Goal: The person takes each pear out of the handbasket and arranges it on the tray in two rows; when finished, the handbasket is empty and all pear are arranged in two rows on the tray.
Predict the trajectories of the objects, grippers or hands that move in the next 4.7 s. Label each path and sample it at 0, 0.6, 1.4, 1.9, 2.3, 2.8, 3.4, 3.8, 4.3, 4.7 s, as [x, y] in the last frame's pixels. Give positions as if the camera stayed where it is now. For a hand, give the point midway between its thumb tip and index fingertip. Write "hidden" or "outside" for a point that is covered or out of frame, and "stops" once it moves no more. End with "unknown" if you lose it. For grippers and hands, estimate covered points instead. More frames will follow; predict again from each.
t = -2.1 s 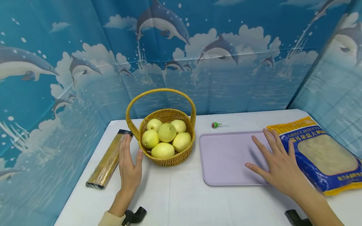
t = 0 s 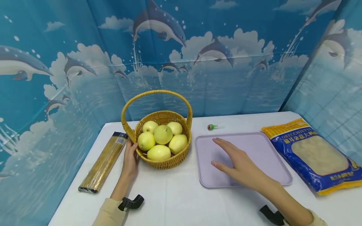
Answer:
yellow-green pear: [163, 134] [163, 134] [163, 134] [165, 135] [176, 140] [197, 133] [205, 143] [203, 140] stops
right hand: [218, 150] [180, 133] [167, 134] [170, 134] [181, 140] [201, 132] [211, 139] [211, 136] [211, 134] [209, 133]

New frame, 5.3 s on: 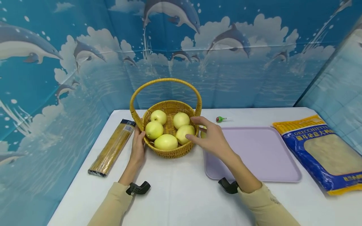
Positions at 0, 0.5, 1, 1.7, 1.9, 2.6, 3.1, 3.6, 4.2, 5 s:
yellow-green pear: [154, 130] [154, 130] [154, 130] [153, 130] [153, 130] [158, 126] [183, 130] [214, 123] [230, 120] [241, 134]
right hand: [194, 127] [166, 126] [161, 128] [157, 129] [156, 129] [161, 126] [186, 130] [217, 122] [234, 117] [249, 130]

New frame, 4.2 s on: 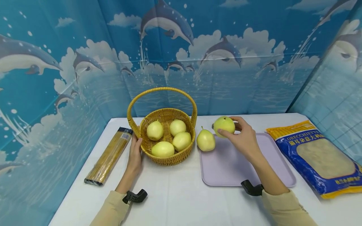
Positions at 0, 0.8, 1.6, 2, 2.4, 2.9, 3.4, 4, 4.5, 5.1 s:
yellow-green pear: [224, 127] [236, 140] [231, 140] [233, 139] stops
right hand: [229, 124] [244, 136] [240, 134] [238, 136] [241, 134] [239, 124] [229, 123] [190, 135] [164, 127] [156, 128]

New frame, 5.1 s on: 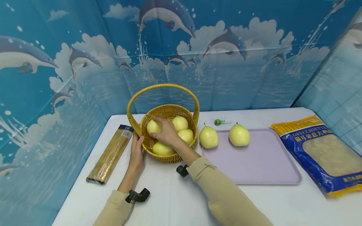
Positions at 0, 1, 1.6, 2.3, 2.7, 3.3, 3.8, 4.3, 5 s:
yellow-green pear: [154, 128] [156, 124] [190, 131] [252, 120] [268, 127] [268, 133] [273, 134] stops
right hand: [158, 125] [159, 123] [192, 130] [256, 116] [271, 122] [273, 128] [274, 122] [249, 121] [204, 139]

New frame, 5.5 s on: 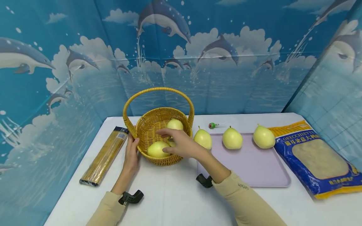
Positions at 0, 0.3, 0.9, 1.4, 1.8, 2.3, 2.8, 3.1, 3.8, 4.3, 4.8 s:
yellow-green pear: [158, 149] [158, 150] [157, 149] [156, 146] [164, 137] [191, 144] [208, 165] [207, 168] stops
right hand: [165, 141] [163, 147] [161, 149] [163, 145] [169, 137] [194, 146] [211, 162] [210, 166] [220, 156] [219, 153] [219, 151]

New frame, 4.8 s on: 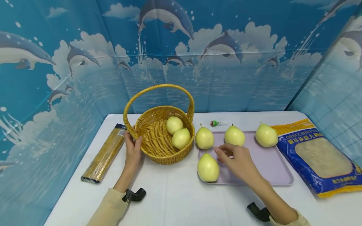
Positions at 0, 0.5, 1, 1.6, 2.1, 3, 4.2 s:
yellow-green pear: [181, 138] [181, 138] [181, 138] [180, 134] [175, 136] [151, 144] [162, 134]
right hand: [221, 149] [220, 149] [217, 146] [195, 124] [187, 126] [163, 141] [171, 130]

